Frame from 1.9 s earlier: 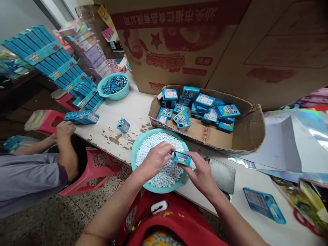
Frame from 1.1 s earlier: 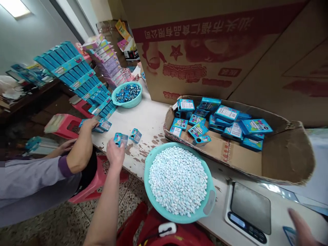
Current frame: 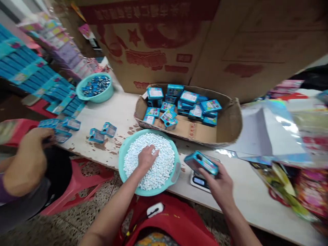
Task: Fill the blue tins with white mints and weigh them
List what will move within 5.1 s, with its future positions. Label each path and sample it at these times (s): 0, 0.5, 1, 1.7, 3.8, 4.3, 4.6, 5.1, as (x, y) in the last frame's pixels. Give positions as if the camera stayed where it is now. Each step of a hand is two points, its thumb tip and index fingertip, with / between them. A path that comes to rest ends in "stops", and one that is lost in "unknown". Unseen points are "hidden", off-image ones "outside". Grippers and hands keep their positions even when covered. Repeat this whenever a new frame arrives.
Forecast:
blue mint tin: (201, 164) (169, 161) (163, 159) (187, 158) (217, 169) stops
blue mint tin: (171, 124) (171, 124) (171, 124) (171, 124) (161, 159) (158, 157) (156, 157) (153, 156)
left hand: (159, 151)/(156, 150) (150, 141)/(151, 146) (151, 138)/(151, 146) (155, 143)/(152, 143) (138, 143)/(142, 148) (136, 143)/(144, 149) unknown
right hand: (203, 169)/(210, 162) (169, 167)/(170, 158) (164, 165)/(164, 157) (191, 164)/(192, 154) (150, 166)/(152, 158) unknown

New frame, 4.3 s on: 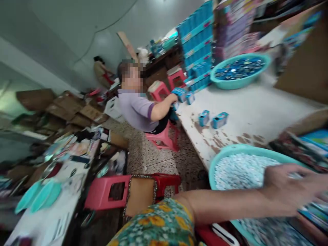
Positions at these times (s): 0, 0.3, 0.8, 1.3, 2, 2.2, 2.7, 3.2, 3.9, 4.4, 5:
blue mint tin: (292, 206) (290, 201) (285, 194) (303, 204) outside outside (311, 216) (296, 208) (293, 203) (316, 237) hidden

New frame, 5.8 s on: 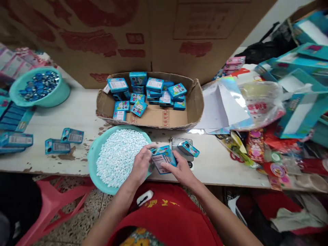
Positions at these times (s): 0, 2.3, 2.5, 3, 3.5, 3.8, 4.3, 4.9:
blue mint tin: (163, 159) (213, 164) (209, 160) stops
left hand: (151, 149)/(157, 145) (152, 151)/(152, 151) (160, 154)/(158, 152) (187, 149)/(188, 148) (191, 146)/(197, 146) (146, 143)/(144, 139) (123, 148)/(123, 147) (189, 145)/(192, 147)
right hand: (163, 164)/(165, 156) (204, 163)/(211, 165) (204, 163)/(209, 161) stops

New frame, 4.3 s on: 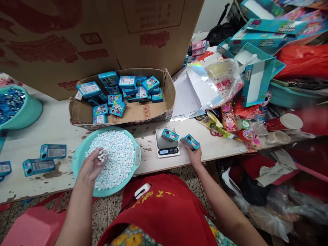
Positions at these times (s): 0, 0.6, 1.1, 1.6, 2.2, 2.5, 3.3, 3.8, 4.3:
left hand: (103, 150)/(104, 149) (166, 132)/(169, 134) (167, 127)/(170, 127) unknown

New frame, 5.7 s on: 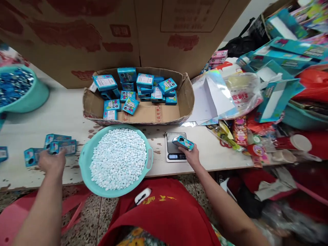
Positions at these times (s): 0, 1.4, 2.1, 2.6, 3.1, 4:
blue mint tin: (183, 143) (183, 144) (181, 142) (144, 150) (145, 149) (180, 143)
right hand: (180, 147)/(186, 142) (180, 149)/(193, 138) (178, 147)/(184, 140) (145, 157)/(147, 147) (145, 155)/(147, 146) (185, 149)/(192, 137)

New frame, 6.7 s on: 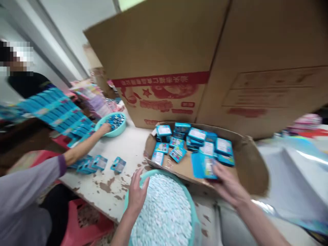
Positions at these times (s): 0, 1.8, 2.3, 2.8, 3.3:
blue mint tin: hidden hidden hidden (174, 233) (170, 223)
left hand: (148, 177)/(144, 166) (177, 236)/(177, 217) (165, 205)/(162, 203) (161, 201)/(160, 201) (155, 192)/(159, 200)

